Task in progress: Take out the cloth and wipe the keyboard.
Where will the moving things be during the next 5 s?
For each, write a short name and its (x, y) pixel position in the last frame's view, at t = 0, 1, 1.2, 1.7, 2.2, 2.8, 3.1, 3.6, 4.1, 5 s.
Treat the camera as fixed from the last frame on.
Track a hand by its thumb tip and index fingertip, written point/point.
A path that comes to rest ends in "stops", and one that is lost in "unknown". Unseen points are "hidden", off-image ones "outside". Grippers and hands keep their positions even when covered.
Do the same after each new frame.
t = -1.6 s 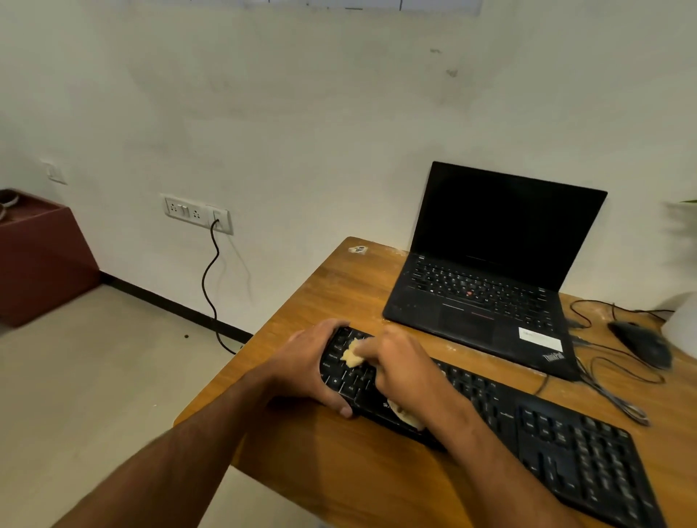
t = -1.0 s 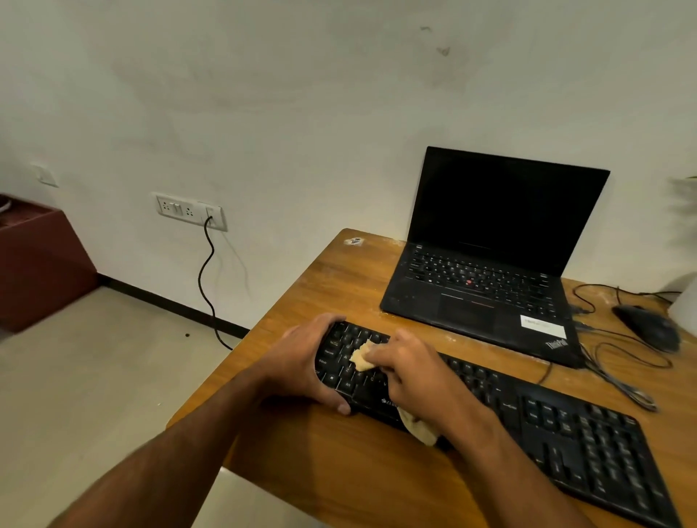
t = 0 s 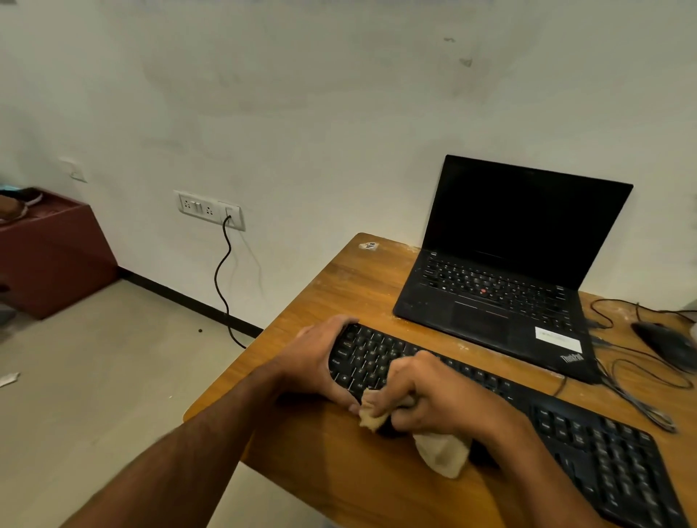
beige cleaning cloth: (433, 446) (436, 427) (438, 417) (431, 399) (439, 406) (462, 423) (454, 420) (473, 425) (459, 422) (445, 432)
left hand: (359, 405)/(361, 318) (372, 413)/(390, 327) (370, 416)/(385, 324) (369, 412)/(383, 322) stops
right hand: (385, 417)/(368, 409) (401, 379)/(381, 362) (410, 365)/(391, 348) (414, 344)/(396, 328) (411, 352)/(399, 352) (423, 370)/(407, 364) (413, 372)/(394, 366) (426, 380)/(405, 375) (408, 377)/(388, 368) (390, 401)/(370, 392)

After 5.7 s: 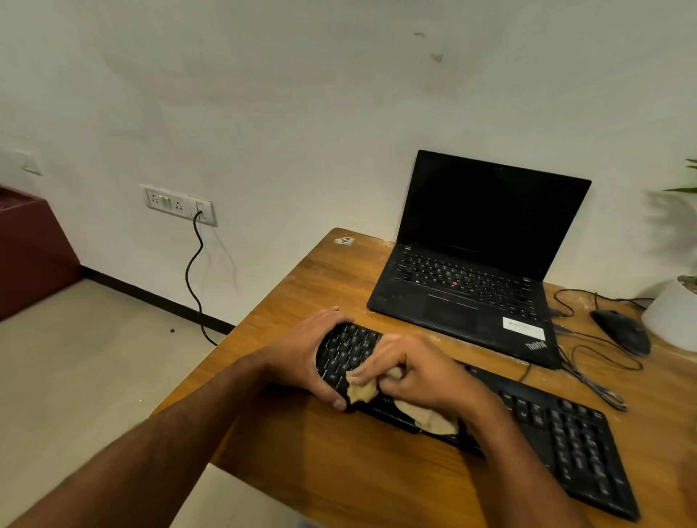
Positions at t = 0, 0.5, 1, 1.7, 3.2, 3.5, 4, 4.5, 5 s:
beige cleaning cloth: (421, 415) (425, 395) (469, 427) (385, 341) (380, 359) (395, 362) (374, 369) (365, 375) (361, 390)
left hand: (345, 403)/(357, 320) (362, 412)/(374, 322) (367, 416)/(381, 329) (366, 416)/(379, 330) (364, 415)/(376, 334) (364, 416)/(378, 335) (364, 417)/(376, 338) (364, 415)/(374, 339) (362, 416)/(377, 333)
right hand: (379, 383)/(355, 379) (393, 352)/(380, 334) (424, 368)/(410, 356) (399, 345)/(383, 336) (392, 364)/(378, 346) (409, 369)/(394, 350) (388, 373)/(377, 361) (378, 379)/(365, 366) (369, 397)/(356, 386)

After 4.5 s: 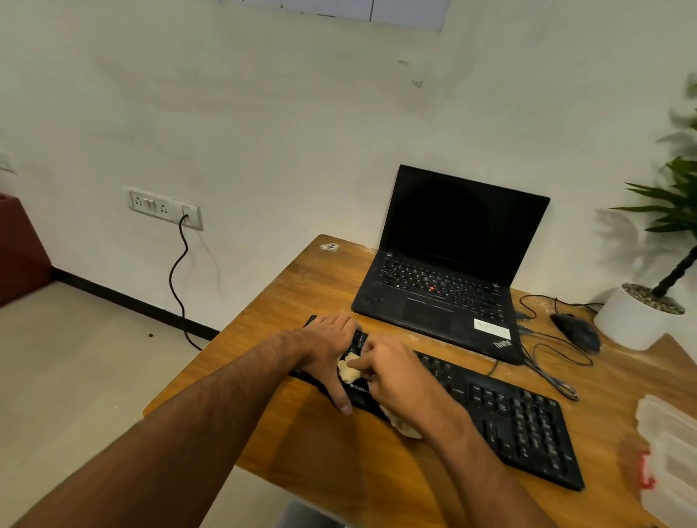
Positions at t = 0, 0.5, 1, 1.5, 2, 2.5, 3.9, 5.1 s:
beige cleaning cloth: (350, 369) (346, 382) (350, 389) (363, 374) (385, 385) (411, 395) (440, 406) (415, 417)
left hand: (348, 406)/(357, 338) (346, 407)/(360, 332) (344, 408)/(358, 334) (346, 406)/(358, 334) (344, 404)/(360, 330) (371, 417)/(379, 343) (371, 415)/(381, 335) (371, 417)/(380, 340)
right hand: (362, 372)/(349, 361) (353, 388)/(342, 379) (357, 390)/(346, 380) (370, 373)/(370, 372) (390, 385)/(380, 378) (395, 354)/(382, 346) (435, 358)/(426, 352) (397, 369)/(388, 361)

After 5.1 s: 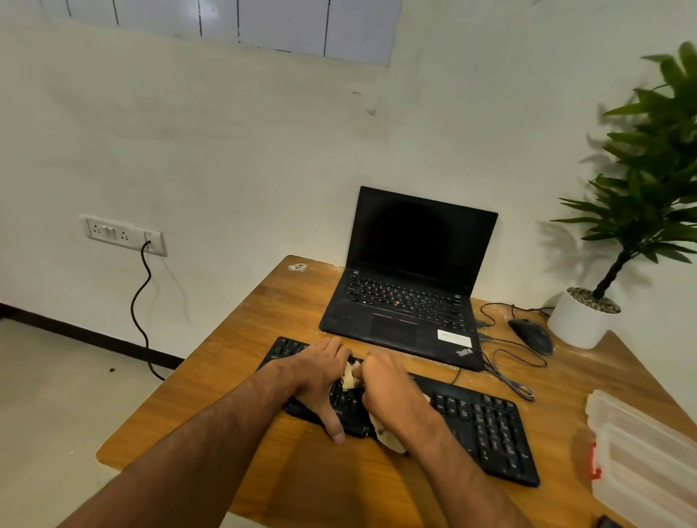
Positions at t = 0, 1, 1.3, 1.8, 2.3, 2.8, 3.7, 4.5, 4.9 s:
beige cleaning cloth: (382, 431) (373, 459) (373, 427) (376, 420) (381, 418) (373, 428) (391, 484) (429, 413) (423, 402)
left hand: (341, 435)/(348, 357) (340, 436)/(346, 355) (340, 436)/(347, 356) (340, 436)/(348, 355) (341, 435)/(349, 355) (341, 435)/(349, 354) (342, 437)/(352, 355) (361, 442)/(368, 355) (360, 443)/(367, 357)
right hand: (363, 384)/(355, 378) (361, 407)/(357, 397) (371, 373)/(370, 383) (377, 377)/(375, 378) (382, 377)/(382, 384) (372, 387)/(370, 385) (376, 433)/(365, 423) (425, 379)/(420, 381) (432, 376)/(419, 370)

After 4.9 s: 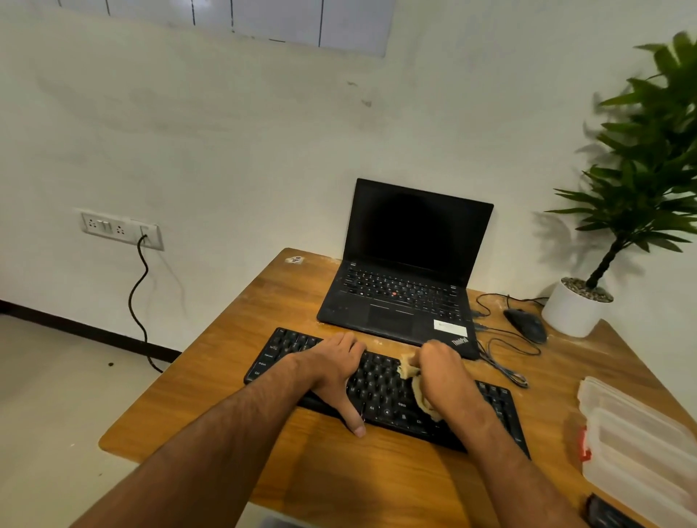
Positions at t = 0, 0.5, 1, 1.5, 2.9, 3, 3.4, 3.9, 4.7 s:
beige cleaning cloth: (419, 390) (391, 372) (383, 375) (369, 379) (381, 385) (369, 393) (382, 396) (382, 409) (429, 454)
right hand: (428, 364)/(416, 359) (408, 370)/(398, 362) (394, 378)/(385, 368) (385, 382)/(370, 370) (397, 388)/(384, 373) (382, 397)/(370, 385) (391, 400)/(384, 387) (393, 411)/(380, 392) (414, 413)/(404, 400)

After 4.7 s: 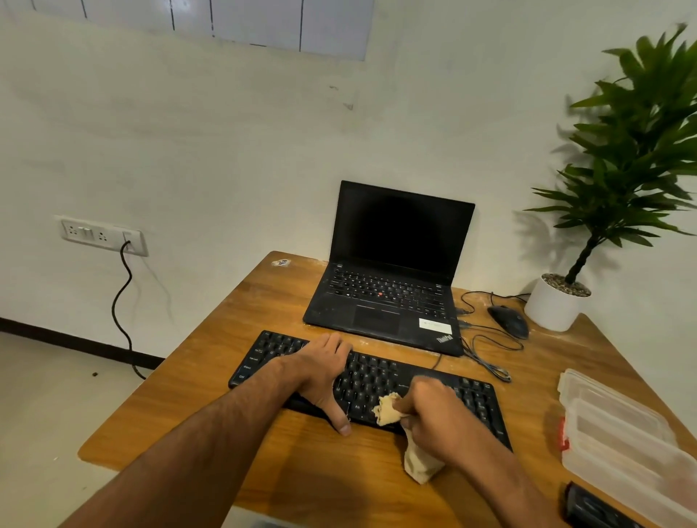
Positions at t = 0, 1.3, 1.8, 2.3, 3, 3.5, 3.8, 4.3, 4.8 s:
beige cleaning cloth: (415, 451) (405, 399) (412, 392) (411, 390) (415, 411) (428, 410) (456, 436) (451, 451) (455, 461)
left hand: (346, 427)/(351, 346) (376, 431)/(376, 352) stops
right hand: (399, 411)/(389, 399) (403, 362)/(400, 355) (407, 368)/(402, 358) (405, 367)/(402, 358) (421, 374)/(420, 372) (439, 377)/(436, 371) (446, 389)/(447, 385) (440, 410)/(440, 400) (424, 401)/(425, 392)

